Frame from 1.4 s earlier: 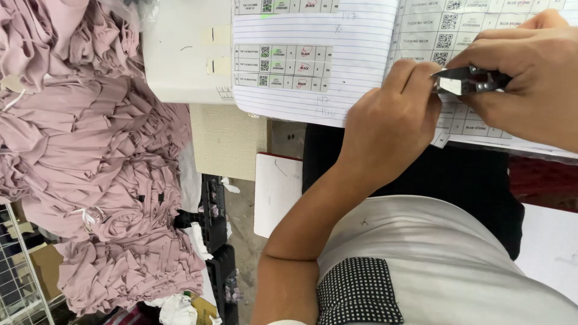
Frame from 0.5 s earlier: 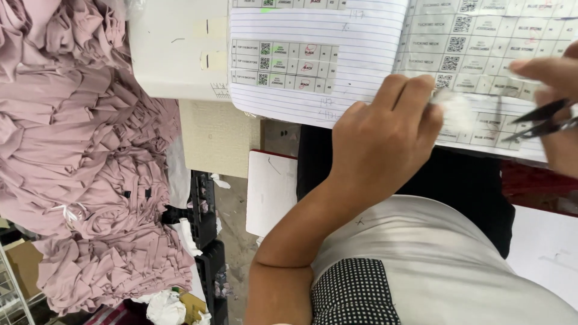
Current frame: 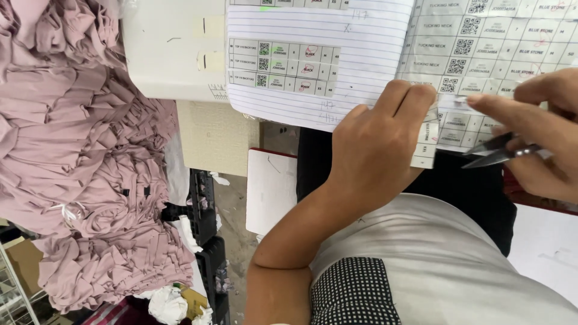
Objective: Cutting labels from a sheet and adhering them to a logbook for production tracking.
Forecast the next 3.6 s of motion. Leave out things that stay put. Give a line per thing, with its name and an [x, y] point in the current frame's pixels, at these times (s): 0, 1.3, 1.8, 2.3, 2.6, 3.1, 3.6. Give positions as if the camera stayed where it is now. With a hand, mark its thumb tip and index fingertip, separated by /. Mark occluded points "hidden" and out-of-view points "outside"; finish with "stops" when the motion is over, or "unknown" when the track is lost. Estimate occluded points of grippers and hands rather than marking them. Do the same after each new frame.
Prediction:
black thread snips: [501, 150] [470, 148] [462, 149] [465, 150] [469, 149] [455, 153] [458, 151]
printed paper label strip: [427, 137] [431, 140] [476, 124] [448, 125] [457, 134] [457, 120] [433, 139]
left hand: [410, 122]/[430, 99] [391, 118]/[424, 108] [431, 109]/[424, 112] [423, 108]/[424, 106] [423, 103]/[425, 109] [436, 114]/[426, 100] [408, 123]/[427, 105]
right hand: [519, 138]/[475, 99] [468, 153]/[449, 106] [461, 148]/[465, 123] [461, 150]/[452, 107] [458, 146]/[446, 102] stops

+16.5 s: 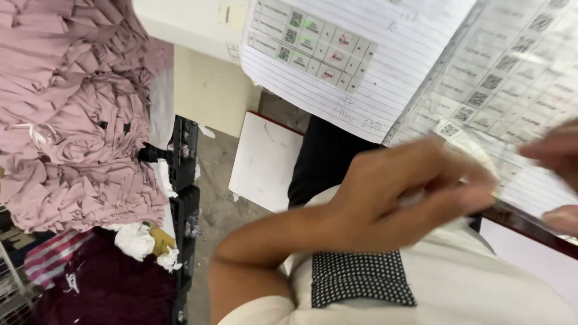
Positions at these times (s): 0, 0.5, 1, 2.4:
black thread snips: hidden hidden [506, 165] [483, 117]
left hand: [478, 204]/[489, 186] outside [416, 150]/[402, 124] [422, 137]/[428, 142]

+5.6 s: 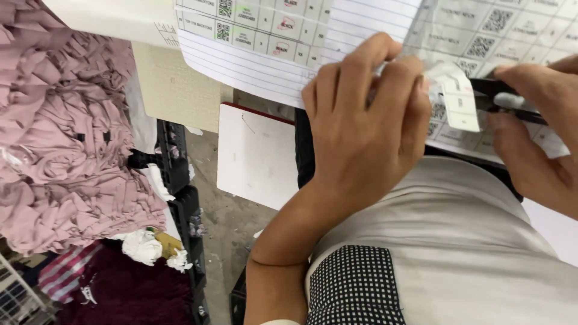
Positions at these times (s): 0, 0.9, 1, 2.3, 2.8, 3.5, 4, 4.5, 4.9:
black thread snips: [501, 99] [481, 109] [484, 110] [479, 116] [480, 110] [484, 110] [486, 112] [483, 106] [490, 116]
printed paper label strip: [454, 93] [450, 111] [455, 112] [446, 103] [447, 107] [451, 104] [450, 102] [453, 100] [445, 97]
left hand: [417, 76]/[417, 76] [412, 79]/[418, 78] [415, 78]/[419, 78] [409, 87]/[424, 79] [410, 84]/[422, 78] [414, 83]/[420, 78] [415, 82]/[422, 76] [416, 79]/[421, 75] [412, 80]/[418, 73]
right hand: [504, 117]/[503, 66] [478, 117]/[503, 81] [481, 117]/[504, 83] [479, 124]/[503, 91] [477, 115]/[501, 86] [481, 113]/[501, 87] [481, 121]/[503, 88] [480, 112]/[498, 84] [483, 122]/[511, 86]

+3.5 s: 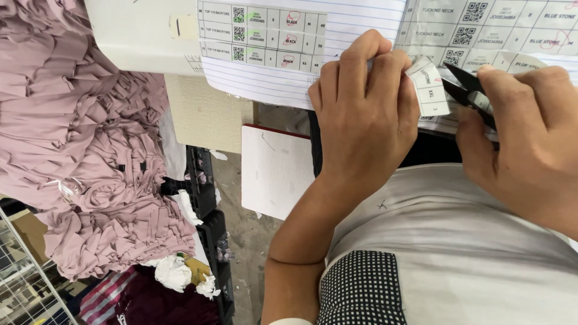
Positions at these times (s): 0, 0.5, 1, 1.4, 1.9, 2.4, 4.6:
printed paper label strip: [429, 86] [428, 84] [431, 82] [425, 81] [428, 85] [426, 86] [414, 127]
left hand: [397, 73]/[401, 68] [398, 73]/[402, 66] [399, 70]/[402, 65] [396, 72]/[399, 64] [395, 71]/[399, 66] [397, 75]/[401, 69] [386, 85]/[410, 79]

